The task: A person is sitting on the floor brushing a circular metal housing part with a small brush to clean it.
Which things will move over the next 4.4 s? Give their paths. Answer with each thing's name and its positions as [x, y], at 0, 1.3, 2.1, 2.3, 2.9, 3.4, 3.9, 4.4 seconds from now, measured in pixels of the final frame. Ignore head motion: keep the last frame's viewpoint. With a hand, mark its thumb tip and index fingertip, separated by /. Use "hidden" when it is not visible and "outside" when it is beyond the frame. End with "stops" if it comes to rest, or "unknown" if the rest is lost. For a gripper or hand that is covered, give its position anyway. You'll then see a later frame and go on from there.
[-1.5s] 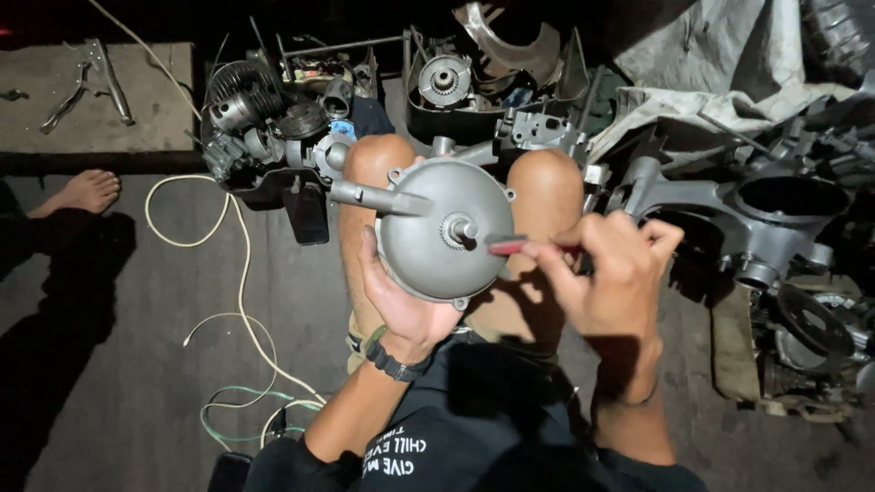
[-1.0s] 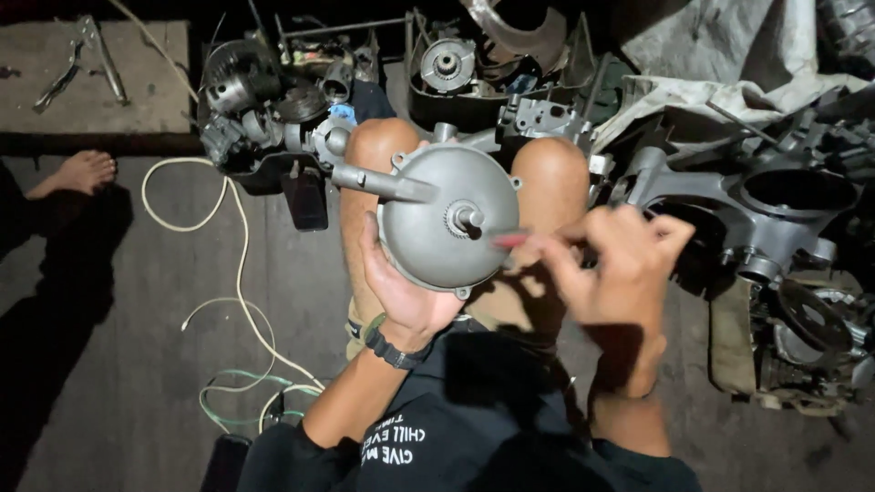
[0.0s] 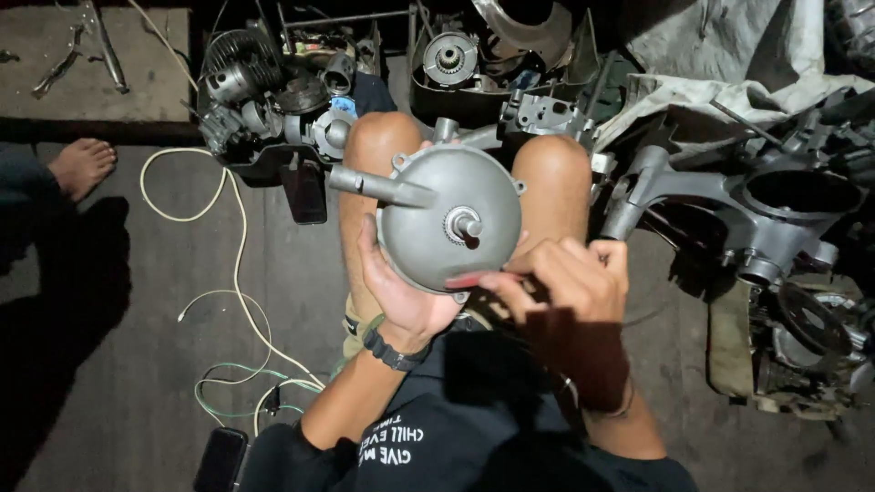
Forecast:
round silver metal housing: [447, 219] [439, 215] [410, 215] [388, 225] [364, 234] stops
small red-handled wire brush: [480, 279] [492, 240] [463, 236] [441, 237] [412, 257] [426, 240] [426, 240] [413, 254]
left hand: [357, 213]/[419, 168] [360, 218]/[423, 179] [327, 227]/[385, 180] [307, 249]/[355, 195] [280, 268]/[332, 201] [278, 270]/[334, 198] [280, 270]/[332, 201] [274, 276]/[327, 205]
right hand: [478, 272]/[513, 277] [503, 240]/[510, 247] [454, 238]/[484, 241] [425, 248]/[466, 257] [404, 250]/[440, 264] [412, 235]/[458, 246] [417, 241]/[449, 238] [402, 244]/[455, 264]

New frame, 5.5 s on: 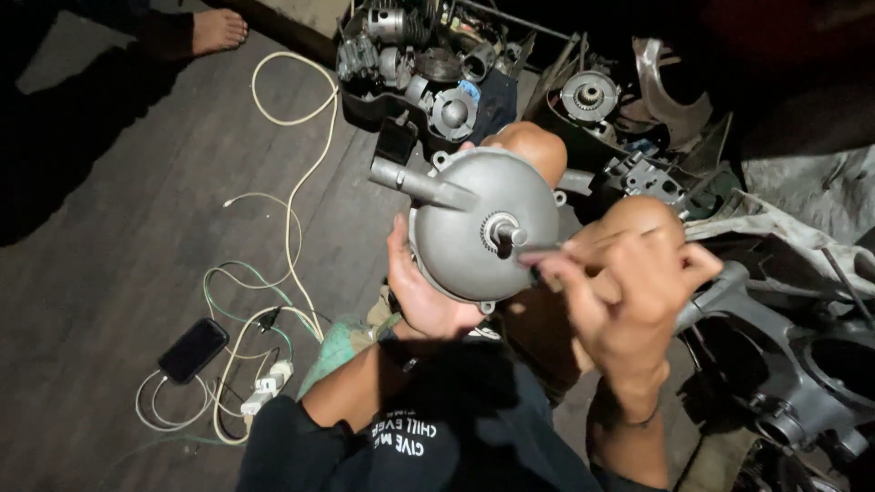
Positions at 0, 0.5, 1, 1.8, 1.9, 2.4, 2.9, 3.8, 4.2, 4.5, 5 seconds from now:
round silver metal housing: [484, 225] [497, 232] [499, 230] [493, 223] [492, 222] [491, 220] [486, 222] [495, 224] [489, 220] [497, 224] [503, 222]
small red-handled wire brush: [550, 254] [537, 278] [528, 283] [527, 282] [556, 261] [563, 260] [545, 272] [570, 261] [517, 291] [520, 291] [533, 281]
left hand: [404, 217]/[469, 177] [416, 220]/[487, 193] [417, 218]/[484, 189] [411, 211]/[480, 182] [412, 209]/[483, 181] [412, 207]/[482, 176] [405, 211]/[484, 180] [410, 212]/[479, 186] [408, 209]/[481, 170] [418, 208]/[488, 179] [425, 207]/[494, 187]
right hand: [532, 253]/[574, 285] [520, 277]/[547, 288] [510, 282]/[536, 282] [512, 280]/[538, 292] [540, 259]/[574, 273] [555, 252]/[584, 282] [530, 267]/[567, 297] [559, 273]/[564, 270] [516, 309]/[524, 291] [522, 301]/[530, 298] [546, 297]/[548, 307]

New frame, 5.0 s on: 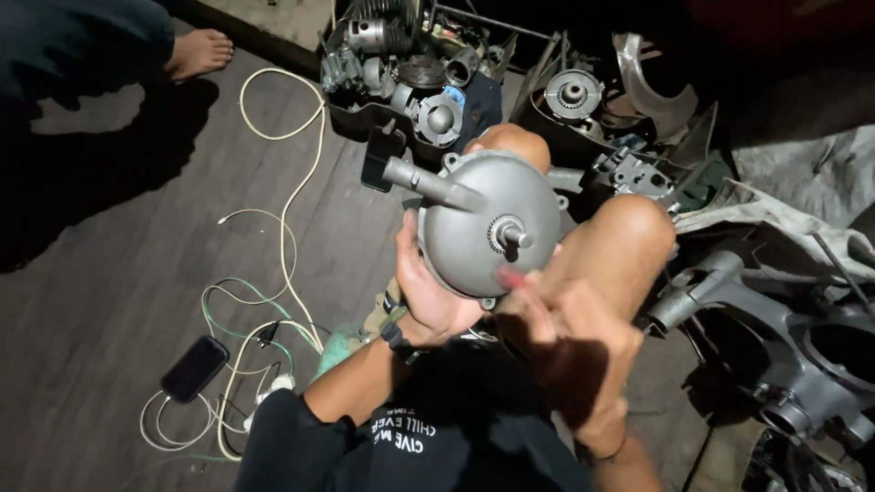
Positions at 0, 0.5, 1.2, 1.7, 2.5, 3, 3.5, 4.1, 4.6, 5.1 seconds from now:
round silver metal housing: [488, 224] [486, 222] [475, 222] [489, 227] [493, 230] [489, 226] [485, 226] [483, 228] [425, 227] [411, 245]
small red-handled wire brush: [518, 282] [540, 262] [485, 298] [503, 292] [518, 286] [513, 290] [512, 290] [514, 293] [470, 290] [452, 312]
left hand: [409, 215]/[476, 190] [405, 216]/[471, 187] [395, 217]/[460, 169] [409, 217]/[468, 189] [412, 219]/[469, 191] [408, 217]/[462, 194] [402, 219]/[467, 181] [398, 231]/[459, 202] [476, 288]/[356, 247] [354, 298]/[376, 231]
right hand: [532, 297]/[536, 306] [553, 271]/[557, 276] [495, 299]/[501, 307] [494, 294]/[512, 287] [493, 292]/[531, 281] [487, 293]/[526, 287] [491, 281]/[533, 280] [482, 303]/[531, 289] [480, 285]/[505, 295] [436, 323]/[496, 303]

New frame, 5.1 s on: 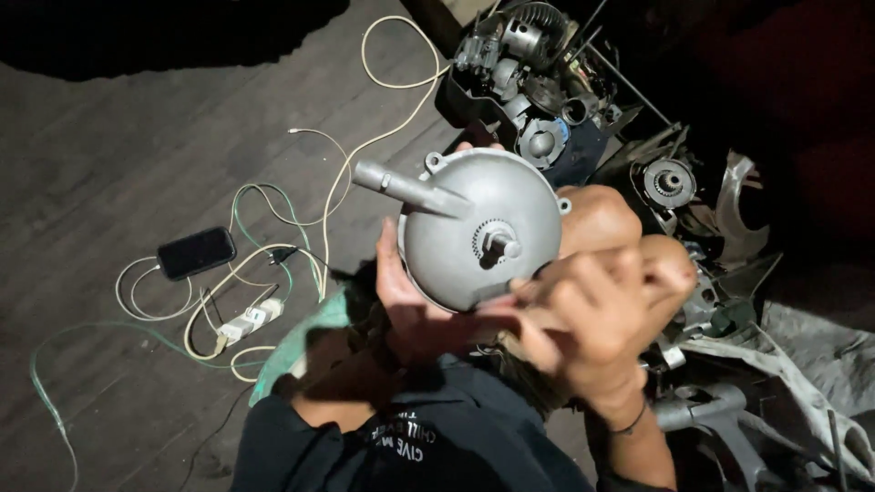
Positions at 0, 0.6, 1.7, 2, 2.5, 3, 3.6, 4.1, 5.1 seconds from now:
round silver metal housing: [480, 230] [440, 239] [453, 241] [455, 241] [460, 240] [465, 241] [467, 245] [473, 243] [486, 244]
small red-handled wire brush: [507, 299] [512, 272] [490, 310] [480, 318] [486, 314] [500, 304] [506, 302] [502, 310] [500, 313]
left hand: [410, 245]/[450, 202] [350, 254]/[404, 190] [362, 246]/[421, 203] [372, 254]/[424, 203] [368, 241]/[431, 187] [377, 241]/[436, 181] [380, 238]/[450, 172] [385, 242]/[451, 192] [400, 238]/[466, 206]
right hand: [493, 299]/[547, 314] [479, 281]/[538, 286] [453, 326]/[515, 312] [445, 323]/[500, 316] [449, 325]/[504, 314] [472, 321]/[515, 307] [475, 317]/[537, 312] [473, 323]/[532, 320] [477, 322]/[506, 298]

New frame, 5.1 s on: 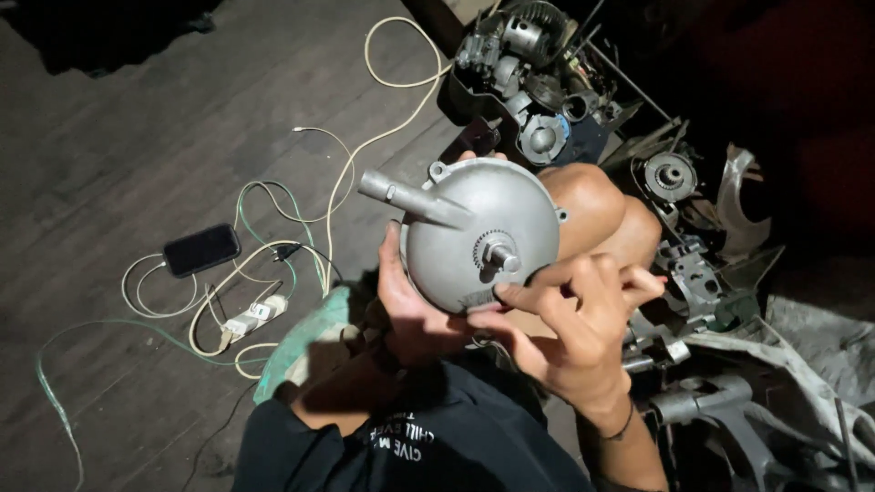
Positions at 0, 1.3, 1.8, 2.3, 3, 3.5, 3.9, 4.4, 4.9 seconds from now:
round silver metal housing: [480, 236] [527, 246] [561, 257] [568, 280] [563, 307] [552, 312] [568, 314] [577, 312] [556, 319]
small red-handled wire brush: [495, 305] [539, 318] [575, 317] [583, 340] [634, 377] [627, 378] [592, 387] [588, 393] [582, 383]
left hand: [393, 232]/[459, 199] [448, 224]/[516, 199] [489, 221]/[545, 222] [508, 227]/[556, 239] [514, 247]/[571, 270] [505, 254]/[550, 273] [521, 252]/[557, 270] [552, 297]/[549, 245] [511, 253]/[526, 259]
right hand: [472, 314]/[501, 289] [519, 324]/[551, 317] [550, 317]/[586, 317] [560, 328]/[594, 340] [618, 360]/[623, 367] [612, 369]/[604, 373] [610, 374]/[601, 430] [567, 385]/[579, 380] [588, 375]/[603, 389]

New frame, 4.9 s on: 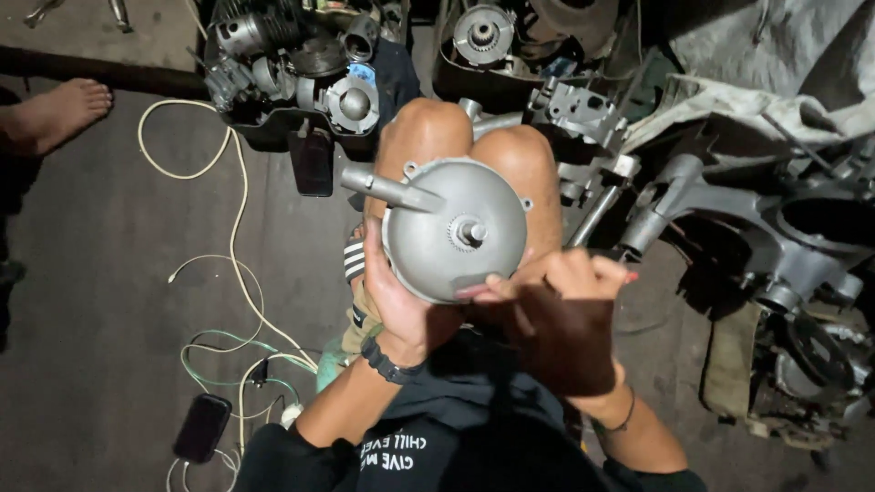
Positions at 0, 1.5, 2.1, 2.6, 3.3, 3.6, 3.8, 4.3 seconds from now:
round silver metal housing: [454, 231] [439, 231] [437, 226] [431, 225] [421, 227] [412, 224] [404, 224] [403, 218]
small red-handled wire brush: [485, 288] [494, 259] [453, 284] [463, 263] [469, 251] [475, 238] [449, 271] [438, 278]
left hand: [366, 222]/[390, 207] [360, 228]/[413, 190] [356, 226]/[403, 183] [345, 227]/[406, 187] [339, 228]/[362, 188] [328, 233]/[379, 196] [322, 233]/[381, 192] [316, 222]/[382, 175]
right hand: [487, 276]/[504, 278] [481, 267]/[499, 270] [450, 300]/[455, 281] [451, 271]/[473, 265] [459, 262]/[476, 261] [473, 246]/[479, 234] [446, 261]/[439, 269] [443, 275]/[441, 270]

